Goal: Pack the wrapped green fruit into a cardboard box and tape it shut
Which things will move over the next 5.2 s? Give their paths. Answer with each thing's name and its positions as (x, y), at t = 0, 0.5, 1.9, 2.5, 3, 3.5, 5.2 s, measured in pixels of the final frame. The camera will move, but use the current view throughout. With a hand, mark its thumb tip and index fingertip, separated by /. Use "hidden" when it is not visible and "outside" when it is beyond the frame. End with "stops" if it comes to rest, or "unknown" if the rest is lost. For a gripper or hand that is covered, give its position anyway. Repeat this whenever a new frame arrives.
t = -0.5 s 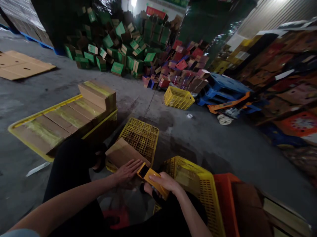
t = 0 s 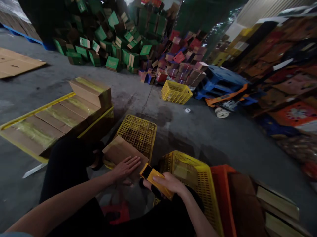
brown cardboard box: (125, 157) (126, 157) (135, 166) (124, 165) (123, 158) (125, 159) (129, 159)
yellow tape dispenser: (156, 180) (157, 182) (167, 179) (143, 159) (144, 160) (145, 161) (153, 171)
left hand: (133, 185)/(142, 163) (137, 189)/(147, 167) (123, 149)/(124, 152) (120, 168)/(126, 145) (118, 156)/(124, 143) (122, 174)/(131, 146) (128, 178)/(139, 152)
right hand: (155, 177)/(159, 187) (155, 179)/(159, 188) (164, 175)/(170, 183) (138, 153)/(144, 163) (141, 155)/(147, 166) (142, 156)/(147, 166) (151, 168)/(155, 177)

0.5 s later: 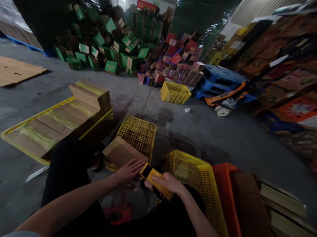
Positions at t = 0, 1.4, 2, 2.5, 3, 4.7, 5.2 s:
brown cardboard box: (125, 157) (134, 166) (122, 163) (121, 156) (123, 158) (127, 157) (126, 152)
yellow tape dispenser: (156, 180) (165, 175) (140, 157) (141, 157) (142, 159) (150, 169) (155, 172)
left hand: (136, 188)/(146, 166) (122, 149)/(123, 152) (118, 166)/(124, 144) (117, 155)/(122, 142) (121, 172)/(129, 144) (126, 176)/(137, 150) (128, 174)/(138, 150)
right hand: (154, 177)/(158, 186) (161, 171)/(167, 179) (135, 151)/(142, 161) (138, 153)/(145, 164) (139, 154)/(145, 164) (148, 165)/(153, 174) (154, 168)/(156, 176)

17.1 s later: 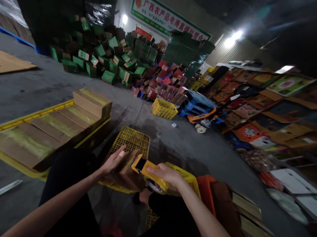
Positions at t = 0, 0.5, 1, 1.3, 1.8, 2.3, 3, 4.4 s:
brown cardboard box: (126, 170) (128, 173) (130, 173) (130, 174) (131, 174) (131, 173) (134, 174) (129, 164)
left hand: (123, 153)/(127, 147) (128, 181)/(136, 157) (127, 182)/(136, 158) (126, 182)/(136, 159) (124, 184)/(136, 160) (127, 182)/(136, 160) (131, 181)/(139, 164) (122, 174)/(131, 157)

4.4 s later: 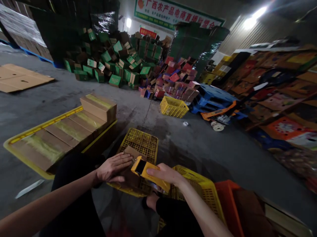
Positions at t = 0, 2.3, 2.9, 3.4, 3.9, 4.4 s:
brown cardboard box: (131, 170) hidden (136, 182) stops
yellow tape dispenser: (151, 174) (161, 189) (140, 169) (134, 168) (140, 174) (139, 175)
right hand: (148, 170)/(152, 179) (162, 181)/(165, 186) (135, 161)/(137, 170) (130, 162)/(134, 170) (135, 168)/(140, 177) (135, 169)/(140, 179)

